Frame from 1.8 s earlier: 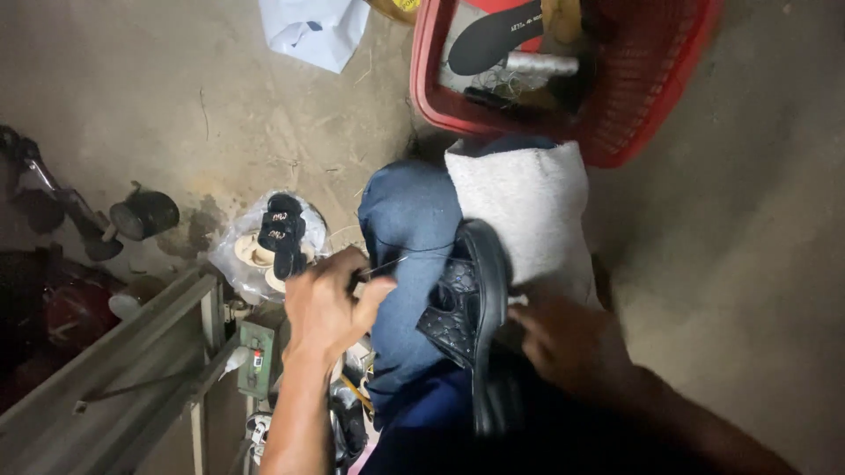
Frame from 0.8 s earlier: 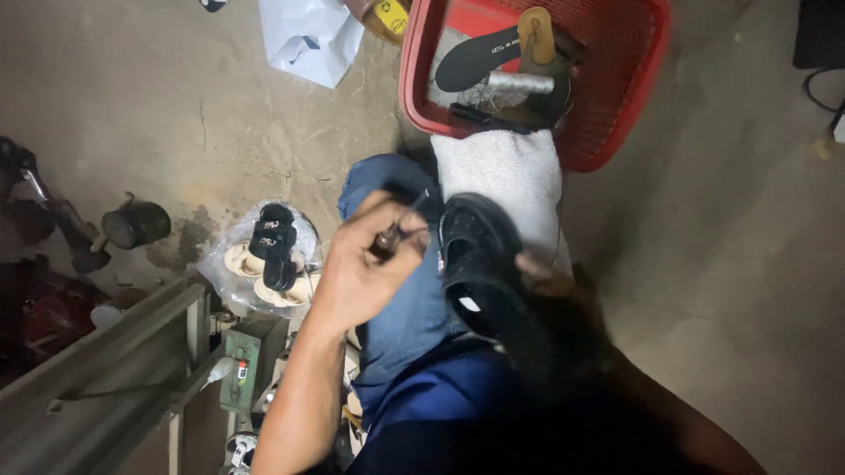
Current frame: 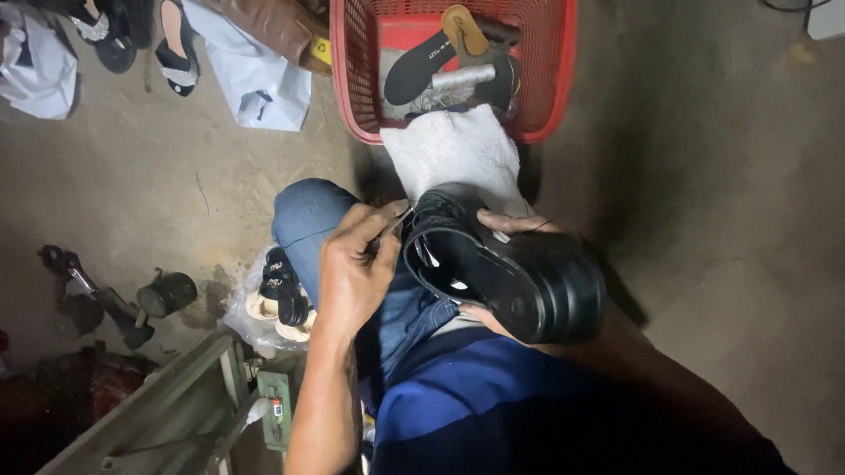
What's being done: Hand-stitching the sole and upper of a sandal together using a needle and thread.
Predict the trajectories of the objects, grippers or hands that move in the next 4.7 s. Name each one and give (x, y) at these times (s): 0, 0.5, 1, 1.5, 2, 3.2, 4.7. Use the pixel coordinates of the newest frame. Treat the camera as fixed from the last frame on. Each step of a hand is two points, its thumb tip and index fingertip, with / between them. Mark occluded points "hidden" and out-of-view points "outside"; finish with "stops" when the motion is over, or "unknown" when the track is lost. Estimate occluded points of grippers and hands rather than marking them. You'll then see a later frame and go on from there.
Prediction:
black platform sandal: (502, 268) (508, 271) (479, 271) (367, 247) (364, 262) (501, 261) (503, 249)
wooden-handled stitching awl: (385, 230) (399, 236) (276, 293) (173, 381) (184, 357) (355, 247) (361, 250)
black stitching thread: (412, 211) (374, 231) (330, 254) (260, 267) (399, 173) (462, 143) (455, 131)
left hand: (391, 234)/(410, 212) (408, 229)/(419, 216) (297, 285)/(307, 270) (145, 387)/(167, 384) (157, 339)/(178, 355) (352, 272)/(355, 247) (385, 237)/(391, 215)
right hand: (496, 301)/(509, 255) (484, 303)/(501, 248) (437, 298)/(457, 234) (396, 272)/(388, 230) (654, 31)/(667, 61) (467, 294)/(483, 209) (451, 303)/(471, 218)

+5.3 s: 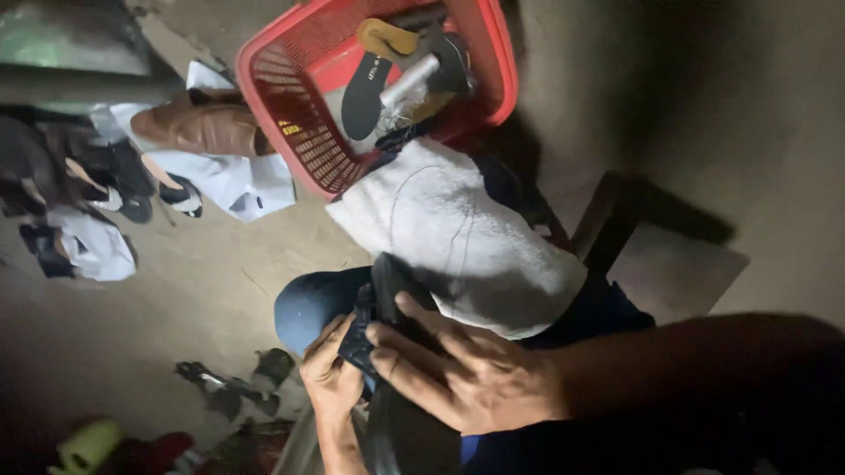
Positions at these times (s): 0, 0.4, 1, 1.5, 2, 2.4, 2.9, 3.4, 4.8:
black platform sandal: (399, 350) (390, 333) (401, 335) (386, 342) (404, 389) (397, 407) (361, 369) (360, 375) (392, 369)
wooden-handled stitching awl: (338, 359) hidden hidden hidden hidden (338, 391) (324, 335) (323, 341) (332, 356)
black stitching thread: (433, 211) (443, 192) (442, 200) (424, 217) (434, 243) (411, 238) (383, 305) (358, 295) (272, 407)
left hand: (368, 345)/(357, 316) (362, 331)/(351, 301) (385, 326)/(382, 302) (377, 333)/(364, 299) (373, 351)/(364, 336) (356, 365)/(360, 356) (320, 339)/(338, 336) (319, 337)/(335, 351) (361, 347)/(335, 367)
right hand: (411, 381)/(380, 349) (407, 362)/(378, 331) (420, 365)/(390, 337) (386, 395)/(350, 363) (503, 304)/(515, 290) (396, 351)/(353, 301) (438, 287)/(425, 294) (362, 266)/(345, 240) (404, 323)/(347, 323)

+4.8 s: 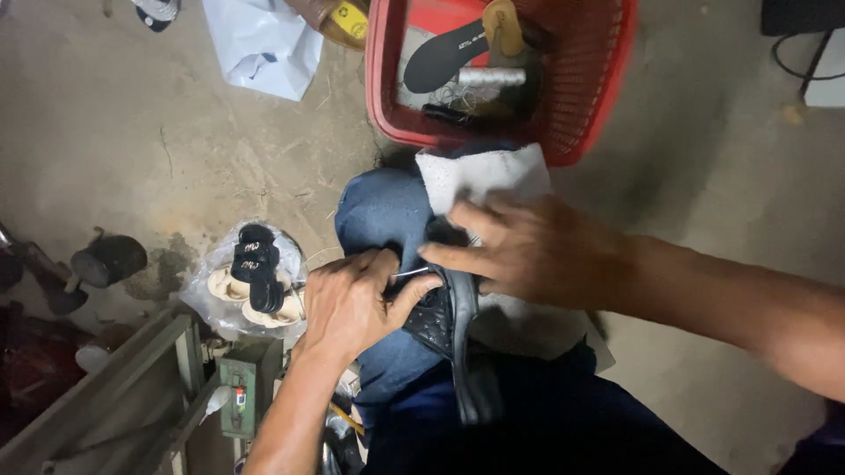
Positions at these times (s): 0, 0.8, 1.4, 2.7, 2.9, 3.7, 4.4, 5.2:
black platform sandal: (456, 317) (438, 316) (454, 312) (543, 294) (576, 247) (589, 271) (597, 311) (465, 247)
wooden-handled stitching awl: (393, 276) (309, 301) (350, 280) (373, 249) (409, 237) (455, 258) (418, 249) (292, 344)
black stitching thread: (298, 297) (367, 295) (397, 261) (419, 267) (433, 267) (483, 266) (488, 257) (315, 336)
left hand: (437, 281)/(386, 288) (349, 290)/(312, 307) (375, 275)/(351, 292) (415, 229)/(396, 247) (426, 228)/(430, 211) (469, 264)/(469, 240) (437, 248)/(443, 247) (236, 318)/(259, 316)
right hand: (484, 279)/(431, 251) (480, 266)/(434, 240) (549, 351)/(545, 346) (492, 297)/(501, 257) (511, 294)/(521, 251) (553, 305)/(578, 243) (536, 348)/(607, 271) (476, 284)/(489, 244)

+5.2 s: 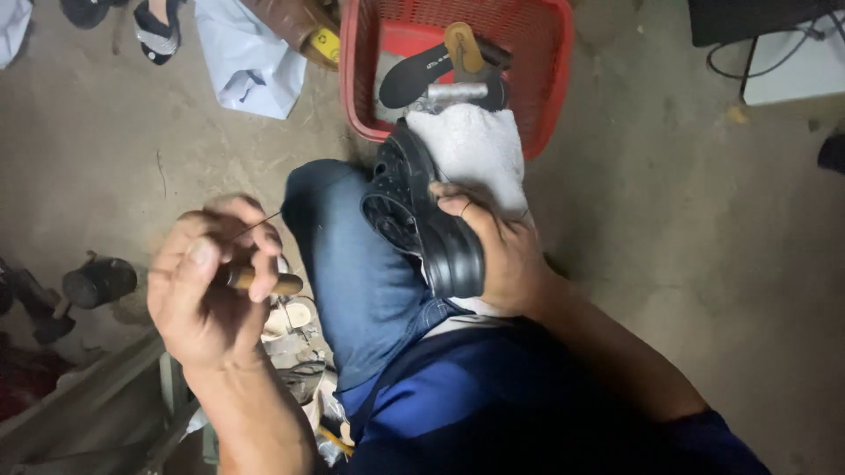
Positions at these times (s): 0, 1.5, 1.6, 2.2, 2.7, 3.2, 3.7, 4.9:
black platform sandal: (422, 211) (508, 218) (517, 224) (551, 257) (547, 250) (567, 203) (543, 241) (534, 244)
wooden-handled stitching awl: (259, 281) (232, 249) (232, 252) (387, 233) (392, 239) (400, 233) (404, 229) (393, 227)
black stitching thread: (271, 218) (524, 150) stops
left hand: (207, 249)/(229, 252) (244, 263)/(243, 240) (238, 271)/(241, 247) (375, 257)/(384, 231) (391, 255)/(400, 232) (396, 255)/(402, 228) (400, 248)/(405, 226) (411, 237)/(415, 210)
right hand: (438, 254)/(444, 206) (471, 266)/(486, 230) (500, 276)/(505, 250) (504, 301)/(540, 222) (509, 297)/(515, 226) (568, 247)/(596, 178) (517, 286)/(526, 223) (496, 298)/(504, 232)

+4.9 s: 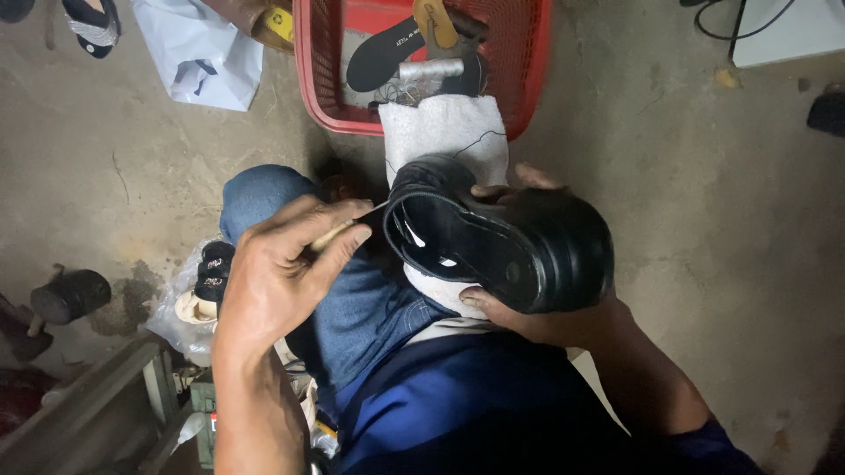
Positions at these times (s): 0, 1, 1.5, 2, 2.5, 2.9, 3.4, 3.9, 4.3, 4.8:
black platform sandal: (499, 237) (511, 228) (510, 232) (382, 286) (371, 256) (378, 244) (380, 247) (346, 289) (345, 326) (378, 326)
wooden-handled stitching awl: (343, 228) (368, 222) (375, 222) (308, 269) (303, 230) hidden hidden hidden hidden (308, 286)
black stitching thread: (478, 139) (478, 139) (478, 139) (519, 147) (505, 133) (498, 132) (489, 134) (455, 145) (465, 217) (465, 217)
left hand: (364, 238)/(366, 207) (381, 225)/(381, 204) (374, 236)/(383, 207) (343, 263)/(349, 230) (331, 232)/(350, 206) (346, 228)/(365, 196) (371, 223)/(380, 195) (326, 271)/(324, 244) (301, 266)/(305, 264) (334, 273)/(338, 272)
right hand: (465, 294)/(466, 226) (484, 274)/(486, 225) (479, 264)/(519, 176) (411, 294)/(407, 242) (389, 271)/(398, 222) (396, 274)/(402, 224) (392, 290)/(392, 233) (371, 360)/(330, 322) (457, 232)/(460, 184) (404, 250)/(391, 211)

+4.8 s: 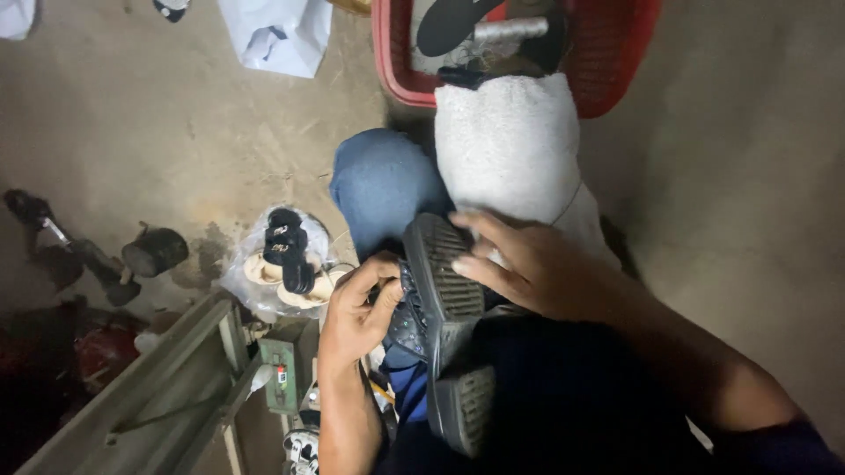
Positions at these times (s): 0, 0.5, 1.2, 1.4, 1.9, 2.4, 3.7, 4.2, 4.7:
black platform sandal: (442, 327) (456, 287) (451, 285) (451, 277) (461, 289) (469, 284) (477, 280) (474, 326) (468, 313)
wooden-handled stitching awl: (378, 290) (416, 252) (417, 243) (420, 239) (420, 255) (427, 250) (382, 289) (383, 295) (390, 279)
black stitching thread: (568, 205) (568, 205) (476, 233) (485, 232) (491, 246) (337, 268) (427, 266) (414, 278) (420, 261)
left hand: (403, 278)/(406, 276) (425, 251)/(425, 247) (422, 235)/(412, 251) (428, 237)/(417, 246) (448, 254)/(412, 264) (456, 249)/(427, 256) (406, 288)/(375, 300) (413, 294)/(385, 301) (407, 279)/(410, 269)
right hand: (474, 260)/(458, 216) (509, 216)/(512, 196) (482, 252)/(470, 218) (495, 245)/(471, 192) (515, 238)/(446, 228) (514, 246)/(449, 223) (543, 311)/(528, 279) (413, 286)/(403, 259) (419, 281)/(415, 259)

